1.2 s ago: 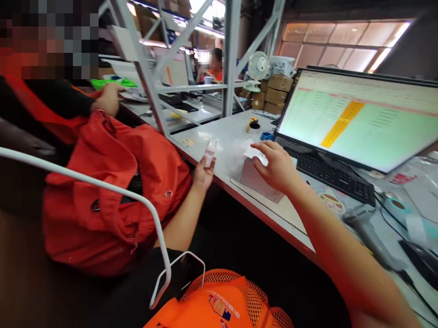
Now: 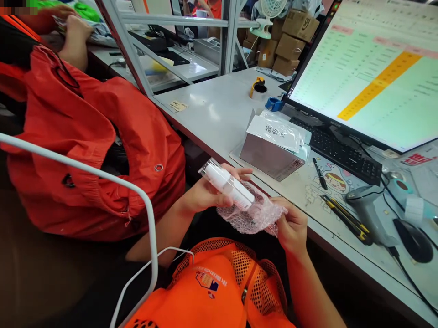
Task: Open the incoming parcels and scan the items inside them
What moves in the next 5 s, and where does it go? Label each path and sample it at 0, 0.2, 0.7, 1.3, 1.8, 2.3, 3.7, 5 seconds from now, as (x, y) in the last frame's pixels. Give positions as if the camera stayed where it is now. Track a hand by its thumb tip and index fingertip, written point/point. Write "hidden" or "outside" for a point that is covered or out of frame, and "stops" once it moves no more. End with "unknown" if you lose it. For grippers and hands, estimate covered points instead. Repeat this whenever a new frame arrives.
small white bottle with clear cap: (228, 184) (239, 197) (360, 168) (352, 186) (358, 180) (422, 181) (308, 175) (308, 175)
bubble wrap pouch: (253, 215) (254, 220) (331, 193) (357, 185) (368, 180) (431, 180) (321, 170) (321, 170)
white sachets with printed characters: (277, 133) (277, 133) (277, 133) (301, 132) (296, 125) (318, 174) (323, 181) (323, 181)
pale blue and silver product box: (270, 155) (270, 155) (270, 155) (270, 155) (270, 155) (270, 155) (269, 162) (285, 167)
gray barcode scanner: (368, 210) (368, 210) (368, 210) (368, 210) (368, 210) (368, 210) (388, 215) (382, 249)
left hand: (236, 203)/(239, 182) (249, 217)/(251, 195) (353, 189)/(347, 179) (303, 149)/(312, 126) (281, 134)/(294, 124) (317, 176)/(310, 160) (259, 164)/(240, 141) (274, 169)/(255, 139)
right hand: (274, 210)/(267, 206) (264, 222)/(262, 207) (352, 184)/(337, 179) (395, 162)/(368, 169) (398, 156)/(373, 164) outside (372, 226)/(373, 226) (375, 264)/(369, 246)

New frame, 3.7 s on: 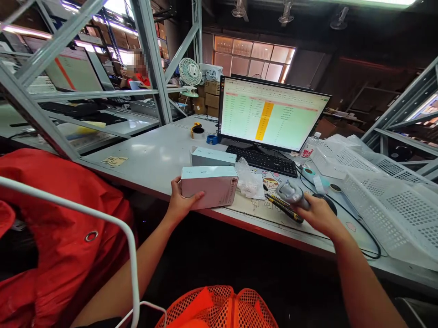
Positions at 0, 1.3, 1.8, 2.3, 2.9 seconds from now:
pale blue and silver product box: (209, 187) (219, 186) (177, 169) (162, 165) (168, 171)
pale blue and silver product box: (214, 158) (214, 158) (214, 158) (214, 158) (205, 159)
gray barcode scanner: (293, 194) (282, 215) (290, 187) (287, 190) (294, 201)
left hand: (203, 191)/(183, 177) (212, 191)/(193, 172) (173, 173)/(158, 169) (158, 167)/(148, 169) (160, 174)/(156, 168)
right hand: (293, 206)/(295, 206) (289, 231)/(284, 220) (290, 200)/(291, 198) (285, 197)/(291, 189) (225, 150)/(229, 142)

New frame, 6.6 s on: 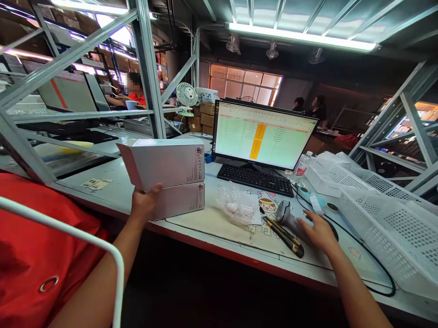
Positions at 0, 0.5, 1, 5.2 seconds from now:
black computer mouse: (331, 228) (321, 223) (322, 225) hidden
right hand: (299, 219)/(302, 212) (315, 222)/(318, 214) (318, 226)/(320, 216) unknown

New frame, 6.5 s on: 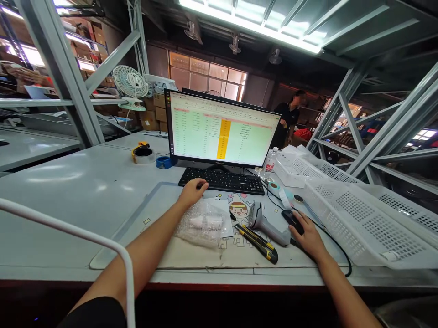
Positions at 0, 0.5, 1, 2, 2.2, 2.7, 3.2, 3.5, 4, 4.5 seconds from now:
small white bottle with clear cap: (206, 222) (206, 222) (206, 222) (206, 222) (209, 225) (207, 201) (191, 202) stops
bubble wrap pouch: (202, 225) (202, 225) (202, 225) (202, 225) (207, 232) (206, 206) (191, 206) stops
left hand: (210, 183)/(208, 183) (208, 185)/(206, 187) (221, 176)/(220, 177) (243, 190)/(241, 179) (214, 232)/(218, 216) (210, 207)/(208, 196) (196, 201)/(191, 194) (199, 201)/(194, 194) stops

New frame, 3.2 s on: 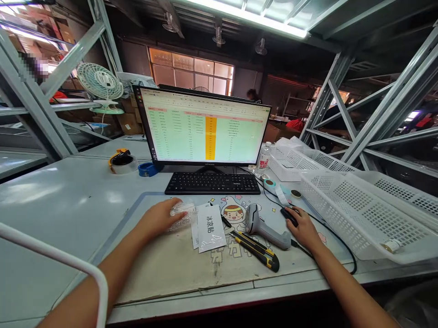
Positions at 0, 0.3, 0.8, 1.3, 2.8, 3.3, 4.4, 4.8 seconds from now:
small white bottle with clear cap: (181, 211) (181, 211) (182, 211) (182, 211) hidden hidden (174, 223) (174, 223)
bubble wrap pouch: (180, 217) (180, 217) (181, 216) (181, 216) (175, 224) stops
left hand: (185, 211)/(181, 203) (189, 211)/(183, 202) (189, 210)/(184, 203) (189, 210)/(184, 203) (213, 188)/(210, 189) (189, 190)/(183, 182) (192, 193)/(185, 183) (192, 194)/(186, 184)

